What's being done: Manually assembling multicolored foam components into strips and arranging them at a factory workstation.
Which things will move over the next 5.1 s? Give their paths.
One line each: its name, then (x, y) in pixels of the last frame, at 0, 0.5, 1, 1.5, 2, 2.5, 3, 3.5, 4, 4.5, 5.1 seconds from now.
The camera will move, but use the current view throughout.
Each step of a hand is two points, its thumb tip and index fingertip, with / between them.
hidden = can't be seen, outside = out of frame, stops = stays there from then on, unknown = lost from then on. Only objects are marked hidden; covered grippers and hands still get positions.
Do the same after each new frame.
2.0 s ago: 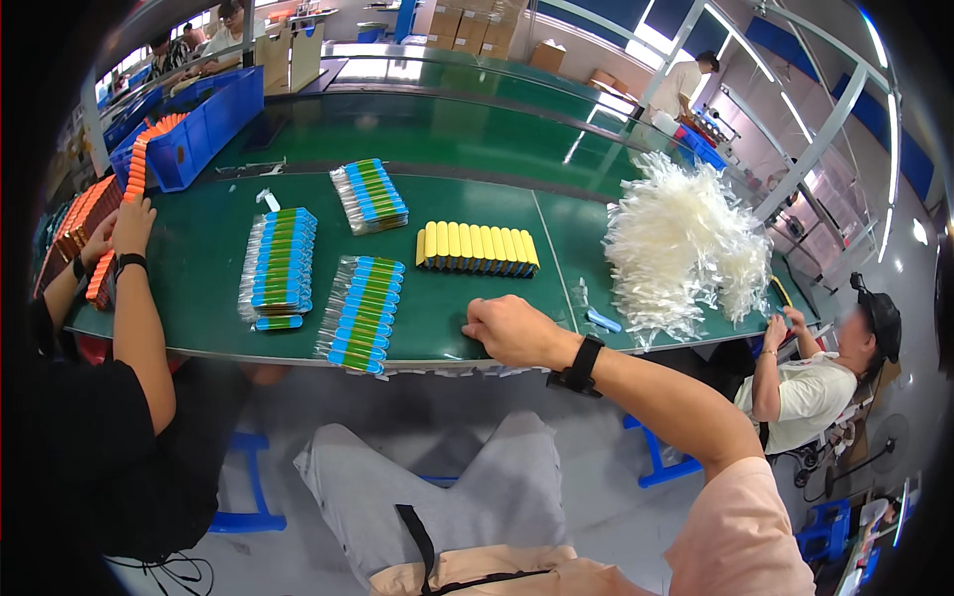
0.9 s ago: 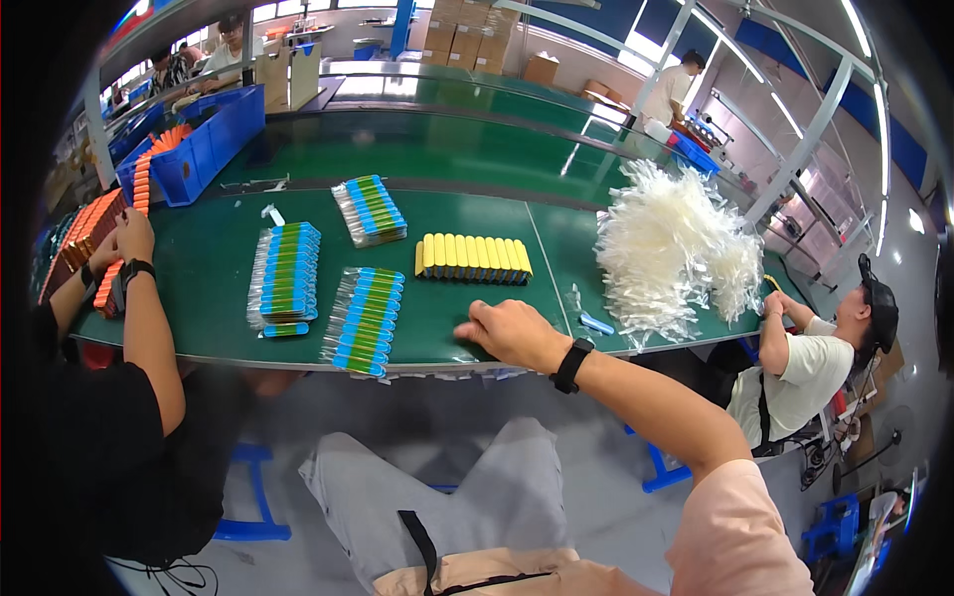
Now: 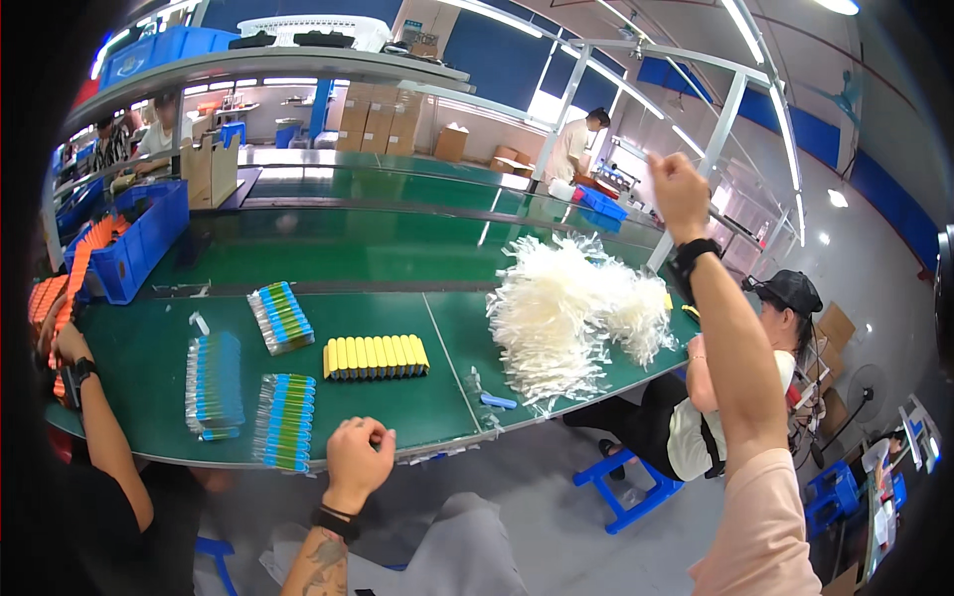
blue-green foam strip with yellow back: (288, 422) (288, 422) (288, 422) (292, 422) (291, 422) (289, 424) (287, 418) (311, 385) (331, 296) (378, 435) (416, 435)
left hand: (385, 432)/(377, 438) (395, 443)/(386, 444) (377, 510)/(374, 505) (296, 469)/(311, 474) (297, 469)/(315, 476) (300, 473)/(316, 476) (300, 466)/(314, 472) (296, 461)/(311, 471) (298, 461)/(313, 475) (345, 470)/(349, 467) (382, 441)/(378, 424)
right hand: (645, 157)/(658, 171) (548, 252)/(562, 267) (422, 369)/(413, 336) (322, 468)/(289, 437) (321, 471)/(288, 439) (320, 468)/(288, 440) (311, 463)/(289, 444) (320, 384)/(307, 383) (368, 275)/(337, 282) (436, 394)/(402, 403) (459, 431)/(452, 418)

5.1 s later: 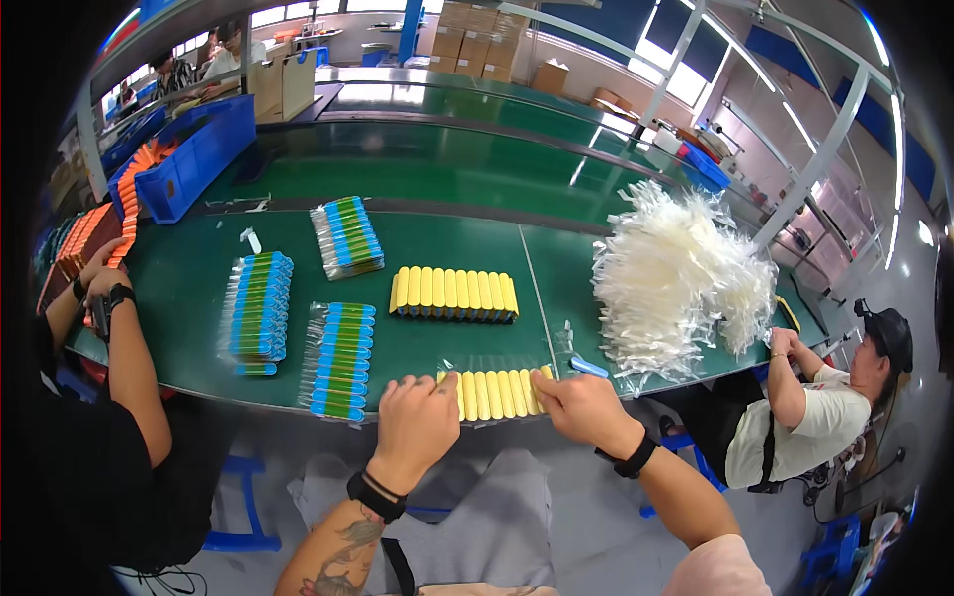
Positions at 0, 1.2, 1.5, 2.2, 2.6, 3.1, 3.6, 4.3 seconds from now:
blue-green foam strip with yellow back: (492, 393) (493, 397) (503, 392) (503, 389) (479, 352) (472, 353) (461, 350) (479, 359)
left hand: (451, 396)/(449, 375) (415, 358)/(416, 338) (424, 356)/(428, 339) (465, 406)/(470, 374) (453, 347)/(446, 349) (453, 343)/(448, 350) (453, 346)/(452, 347) (447, 352)/(442, 357)
right hand: (541, 397)/(537, 379) (455, 365)/(465, 359) (518, 365)/(527, 356) (570, 368)/(582, 364) (474, 364)/(480, 346) (458, 358)/(464, 347) (466, 356)/(467, 347) (466, 375)/(477, 354)

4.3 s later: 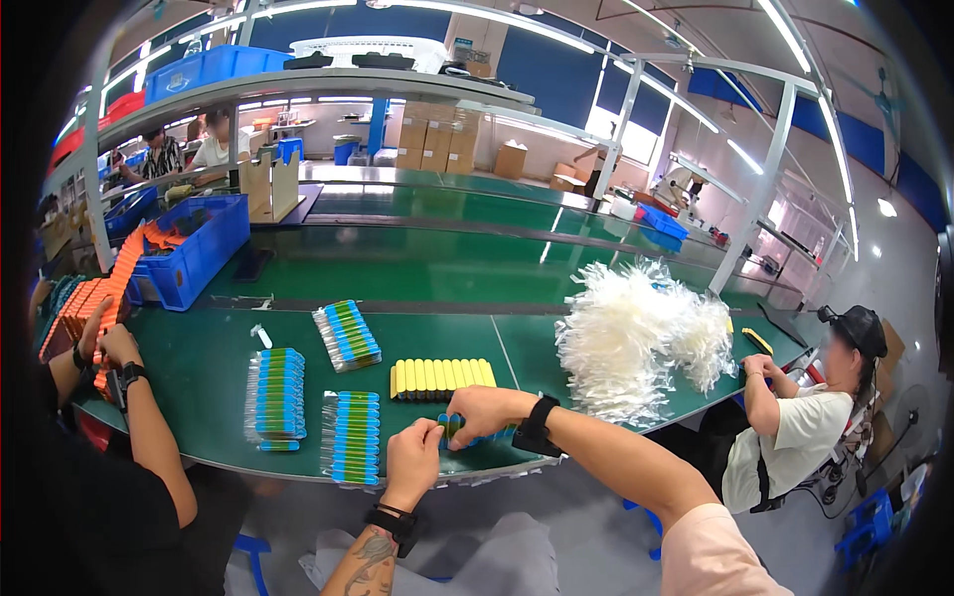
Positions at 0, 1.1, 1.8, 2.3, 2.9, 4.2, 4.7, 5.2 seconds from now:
right hand: (456, 444)/(463, 427) (482, 436)/(499, 422) (492, 431)/(506, 421) (507, 434)/(510, 415) (507, 432)/(509, 415) (522, 428)/(521, 411) (521, 429)/(517, 409) (494, 433)/(506, 417)

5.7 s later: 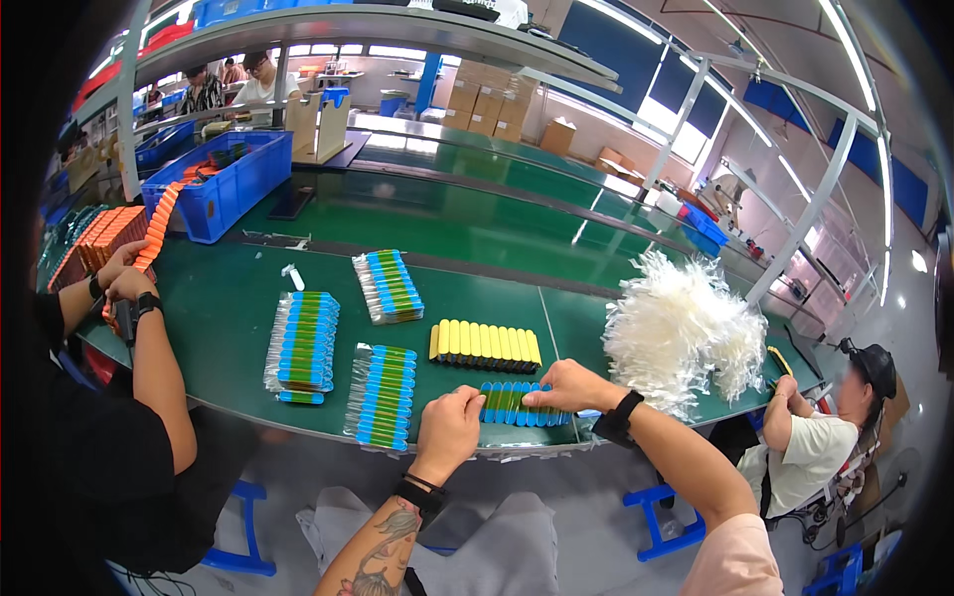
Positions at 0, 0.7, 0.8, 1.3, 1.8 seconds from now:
blue-green foam strip with yellow back: (519, 405) (525, 414) (525, 415) (515, 405) (534, 475)
left hand: (482, 397)/(477, 401) (484, 400)/(482, 390) (487, 418)/(487, 397) (486, 426)/(493, 410) (494, 500)/(503, 495)
right hand: (523, 399)/(552, 401) (517, 390)/(542, 397) (517, 396)/(541, 397) (555, 412)/(553, 399) (585, 479)/(578, 472)

